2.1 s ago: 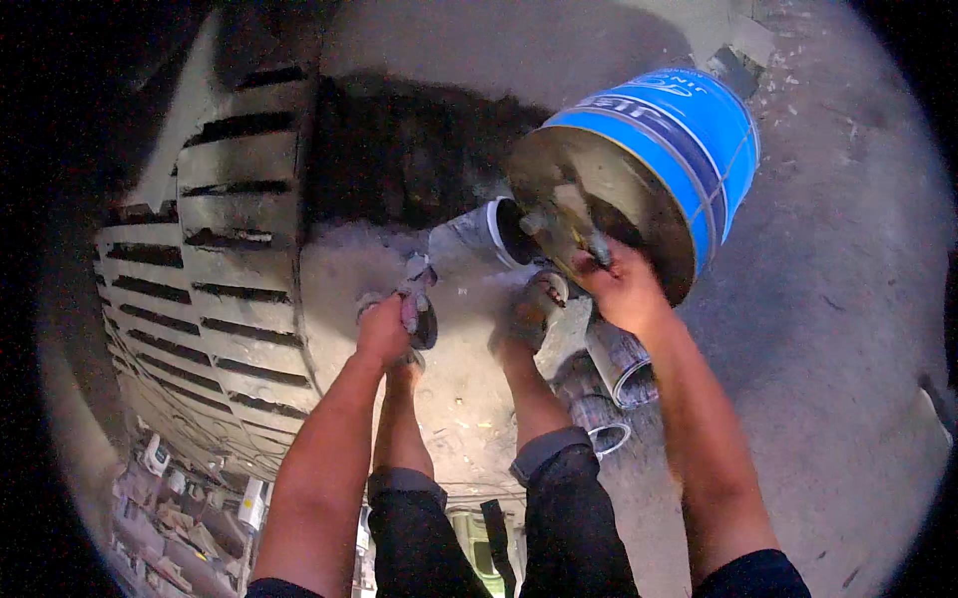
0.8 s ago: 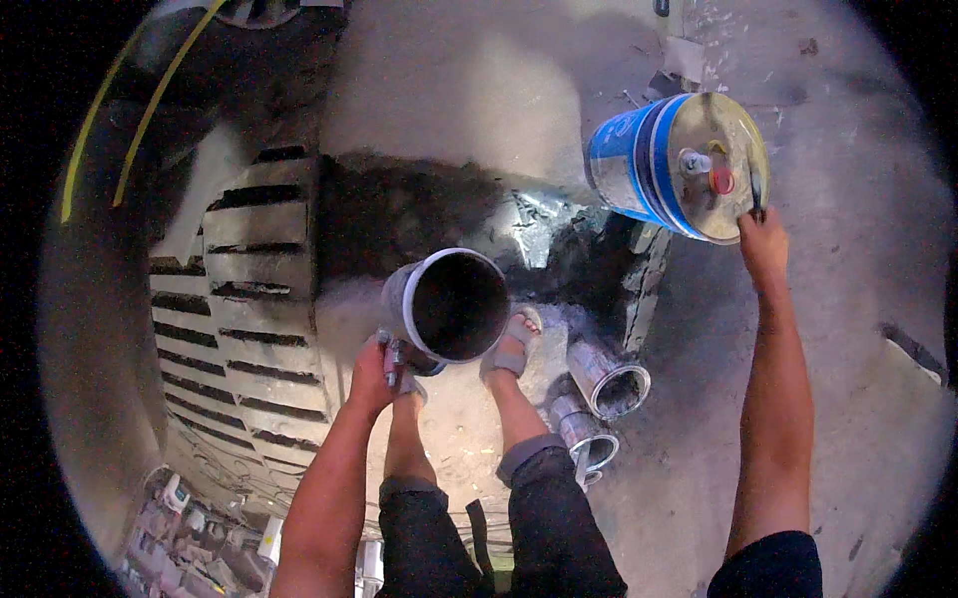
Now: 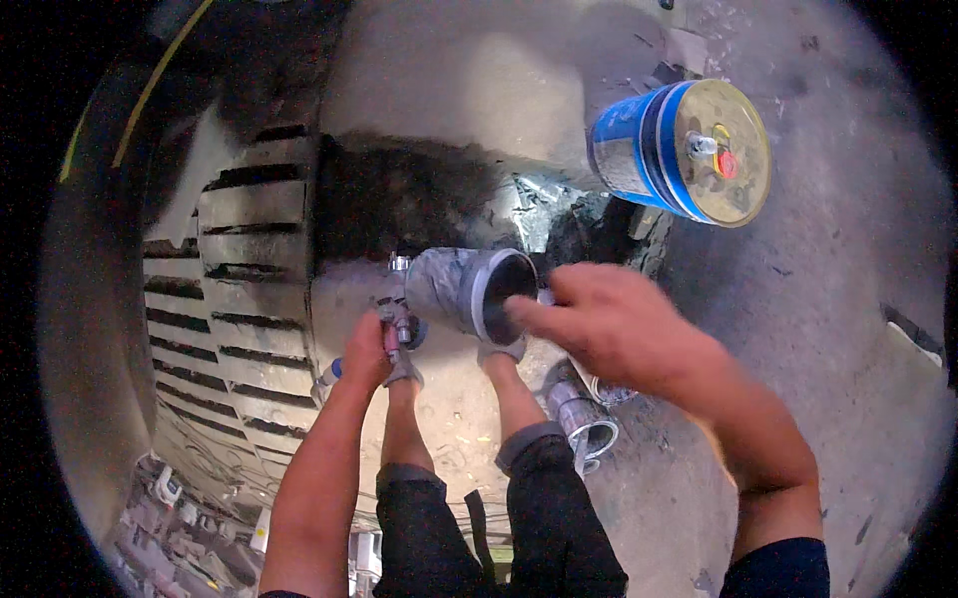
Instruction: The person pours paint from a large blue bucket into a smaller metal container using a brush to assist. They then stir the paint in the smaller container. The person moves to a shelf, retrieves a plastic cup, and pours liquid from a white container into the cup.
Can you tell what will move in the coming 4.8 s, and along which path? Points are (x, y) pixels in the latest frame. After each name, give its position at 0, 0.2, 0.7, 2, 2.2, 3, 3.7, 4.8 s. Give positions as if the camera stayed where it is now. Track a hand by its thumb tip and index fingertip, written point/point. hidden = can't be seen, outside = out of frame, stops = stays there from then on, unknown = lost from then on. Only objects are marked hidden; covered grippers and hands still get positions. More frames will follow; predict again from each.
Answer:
spray gun with gray cup: (449, 295) (456, 288) (454, 280) (459, 292) (465, 284) (468, 287) (468, 294) (452, 297)
small paintbrush: (542, 298) (551, 331) (553, 290) (530, 279) (537, 274) (569, 255) (534, 315) (525, 330)
round black cup lid: (413, 332) hidden hidden (408, 323) (414, 318) (414, 332) (407, 351) (395, 332)
left hand: (395, 336)/(388, 316) (398, 336)/(388, 311) (385, 327)/(389, 312) (394, 325)/(392, 308) (398, 320)/(396, 304) (391, 337)/(389, 313) (396, 336)/(392, 327) (378, 324)/(379, 314)
right hand: (556, 336)/(539, 310) (607, 356)/(578, 324) (604, 330)/(584, 301) (550, 298)/(554, 284) (529, 305)/(531, 296) (609, 299)/(602, 283) (592, 317)/(589, 304) (591, 342)/(564, 313)

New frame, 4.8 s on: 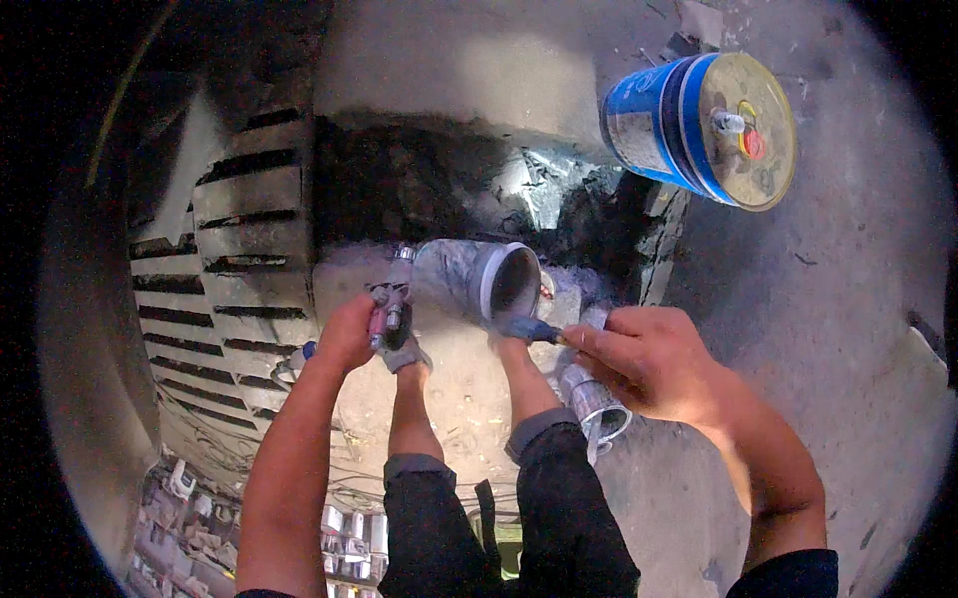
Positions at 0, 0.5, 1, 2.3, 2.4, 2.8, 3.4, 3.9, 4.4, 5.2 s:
spray gun with gray cup: (457, 284) (447, 275) (450, 279) (457, 270) (451, 270) (458, 273) (448, 283) (438, 285) (439, 291) (422, 271)
small paintbrush: (536, 330) (556, 300) (539, 255) (547, 268) (531, 322) (566, 259) (505, 274) (490, 301) (551, 378) (642, 262)
right hand: (609, 342)/(580, 312) (602, 324)/(589, 301) (580, 307)/(570, 287) (599, 305)/(590, 284) (606, 331)/(598, 311) (614, 298)/(609, 276) (568, 332)/(556, 308) (502, 352)/(490, 332) (594, 406)/(586, 383) (669, 320)/(650, 310)

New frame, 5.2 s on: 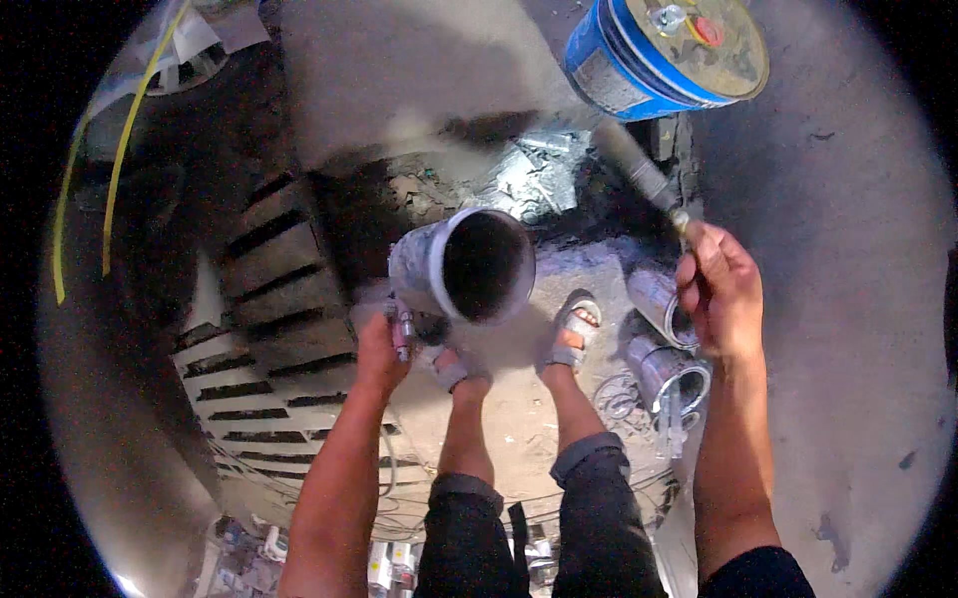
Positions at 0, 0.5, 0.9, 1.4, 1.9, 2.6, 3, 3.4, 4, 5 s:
spray gun with gray cup: (446, 274) (393, 292) (438, 237) (483, 188) (463, 199) (464, 308) (451, 320) (446, 321) (411, 232) (455, 184)
small paintbrush: (648, 179) (583, 281) (602, 310) (616, 324) (618, 319) (638, 241) (615, 245) (607, 248) (596, 252) (581, 318)
round black cup lid: (431, 326) (493, 331) (553, 334) (569, 339) (569, 336) (577, 267) (554, 275) (549, 276) (537, 281) (530, 276)
left hand: (413, 337)/(402, 315) (454, 345)/(449, 338) (488, 328)/(470, 304) (491, 275)/(476, 263) (481, 291)/(467, 273) (430, 388)/(430, 377) (417, 412)/(422, 395) (417, 414)/(417, 399) (474, 329)/(470, 326) (491, 301)/(481, 293)
right hand: (701, 233)/(679, 231) (583, 323)/(576, 311) (581, 350)/(581, 334) (592, 354)/(595, 341) (593, 349)/(595, 337) (606, 284)/(613, 263) (583, 289)/(589, 268) (580, 291)/(585, 271) (572, 296)/(572, 277) (580, 320)/(581, 312)

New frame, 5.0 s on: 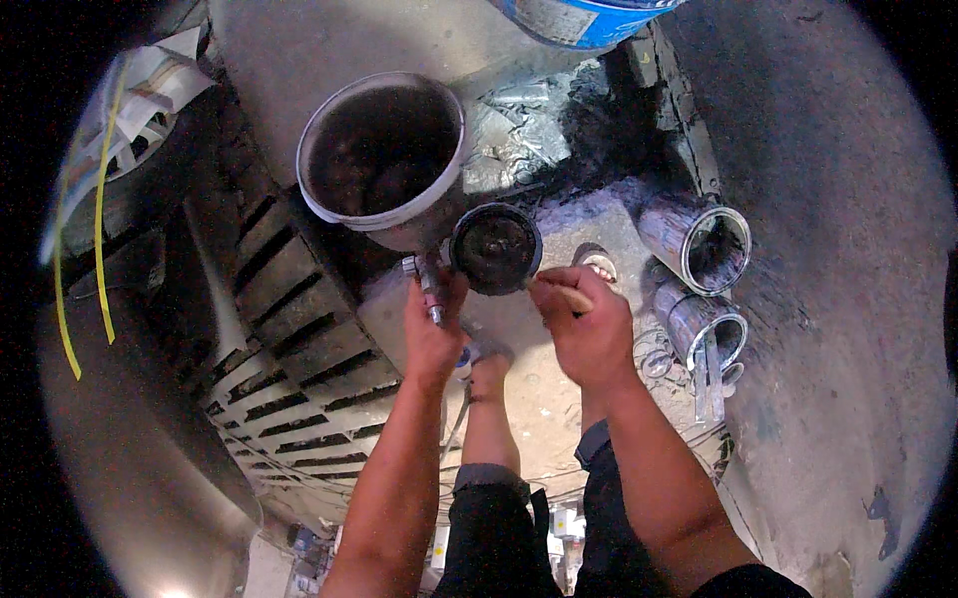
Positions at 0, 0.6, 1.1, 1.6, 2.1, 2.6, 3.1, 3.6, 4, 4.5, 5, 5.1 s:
spray gun with gray cup: (389, 173) (400, 175) (412, 170) (409, 168) (422, 166) (419, 166) (413, 164) (407, 166) (422, 164) (424, 169) (416, 169) (404, 170)
small paintbrush: (545, 287) (557, 260) (533, 275) (536, 301) (535, 263) (558, 280) (548, 268) (557, 260) (526, 297) (556, 266) (512, 309) (545, 290)
right hand: (543, 291)/(546, 279) (554, 279)/(556, 265) (536, 285)/(525, 274) (535, 319)/(534, 304) (548, 288)/(539, 272) (552, 297)/(549, 282) (544, 276)/(551, 262) (552, 274)/(556, 262) (530, 309)/(525, 285) (547, 268)/(550, 262) (523, 316)/(517, 293) (539, 303)/(537, 279)

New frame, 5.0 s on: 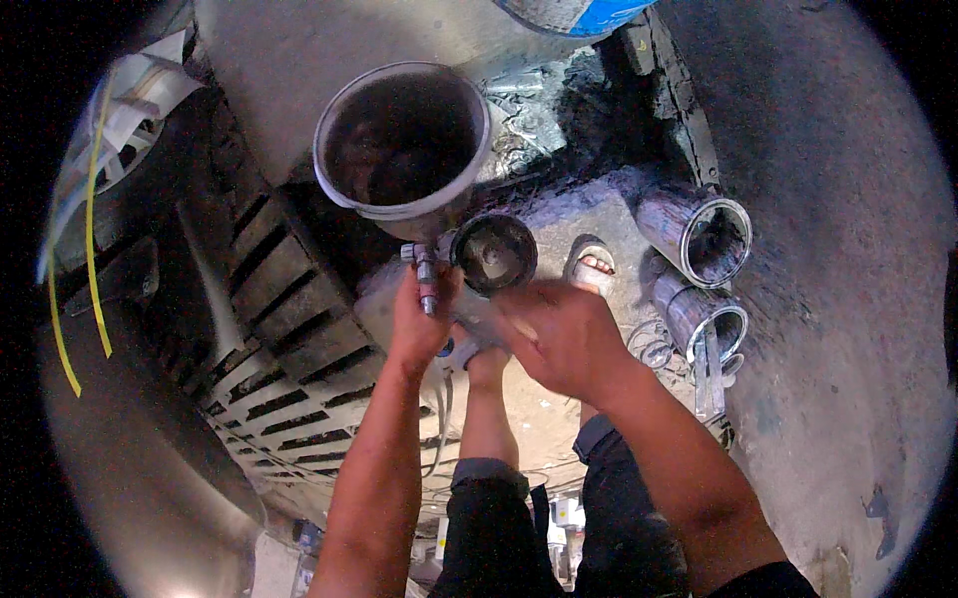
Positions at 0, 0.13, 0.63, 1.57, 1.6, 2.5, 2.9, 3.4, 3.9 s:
spray gun with gray cup: (406, 164) (394, 166) (385, 168) (439, 240) (434, 242) (385, 238) (402, 204) (407, 188) (386, 217)
small paintbrush: (506, 309) (540, 290) (581, 191) (644, 272) (654, 266) (628, 149) (667, 147) (674, 162) (659, 164)
round black cup lid: (494, 253) (489, 255) (476, 248) (585, 239) (595, 230) (602, 157) (633, 161) (629, 188) (617, 191)
left hand: (455, 278)/(444, 272) (451, 279)/(439, 273) (438, 277)/(430, 266) (473, 323)/(469, 310) (473, 323)/(469, 310) (446, 322)/(427, 298) (450, 288)/(435, 279) (445, 272)/(419, 264) (397, 310)/(382, 291)
right hand: (517, 317)/(511, 293) (534, 303)/(531, 277) (616, 197)/(617, 193) (618, 266)/(627, 251) (623, 260)/(632, 245) (623, 160)/(639, 146) (630, 177)/(643, 160) (637, 206)/(651, 190) (624, 210)/(635, 188)

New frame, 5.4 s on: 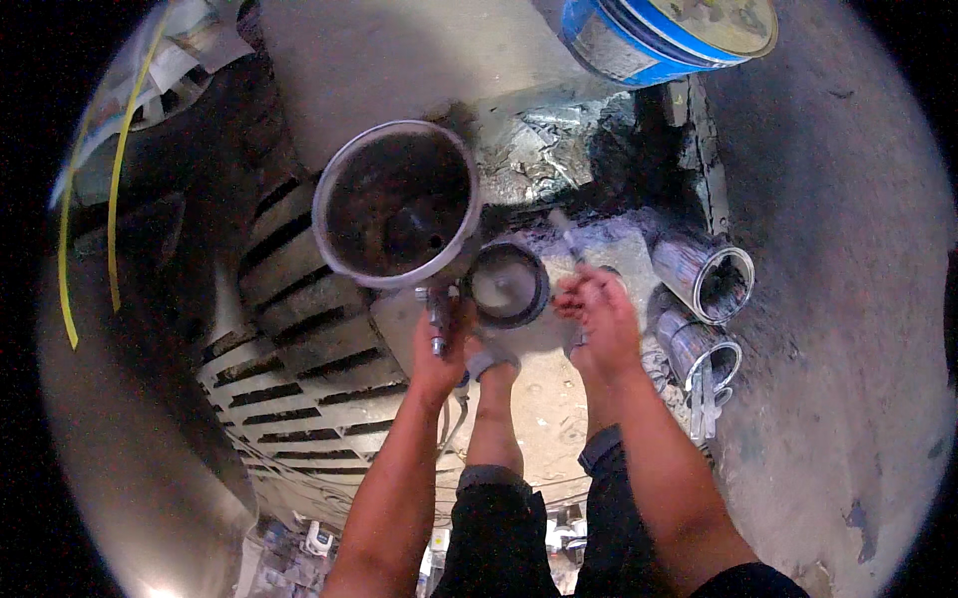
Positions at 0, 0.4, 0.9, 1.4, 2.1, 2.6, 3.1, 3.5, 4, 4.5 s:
large blue metal bucket: (666, 34) (666, 34) (666, 34) outside outside outside (526, 83) (527, 107) (500, 64) outside
spray gun with gray cup: (403, 217) (444, 254) (460, 266) (487, 259) (519, 227) (500, 206) (490, 239) (491, 255) (513, 211) (543, 193)
small paintbrush: (572, 245) (698, 202) (824, 63) outside outside outside (470, 170) (468, 214) (526, 59) outside
round black cup lid: (506, 284) (515, 296) (526, 311) (520, 327) (532, 295) (518, 274) (499, 304) (498, 315) (515, 279) (534, 266)
left hand: (469, 313)/(464, 306) (446, 331)/(447, 311) (474, 340)/(465, 321) (483, 332)/(467, 318) (503, 309)/(489, 296) (495, 297)/(484, 282) (479, 308)/(475, 308) (478, 311)/(477, 314) (495, 295)/(490, 281) (501, 279)/(495, 270)
right hand: (586, 285)/(584, 265) (681, 226)/(677, 230) (787, 74)/(786, 105) outside outside (598, 22)/(614, 31) (512, 181)/(518, 177) (503, 227)/(504, 213) (562, 104)/(570, 104) outside

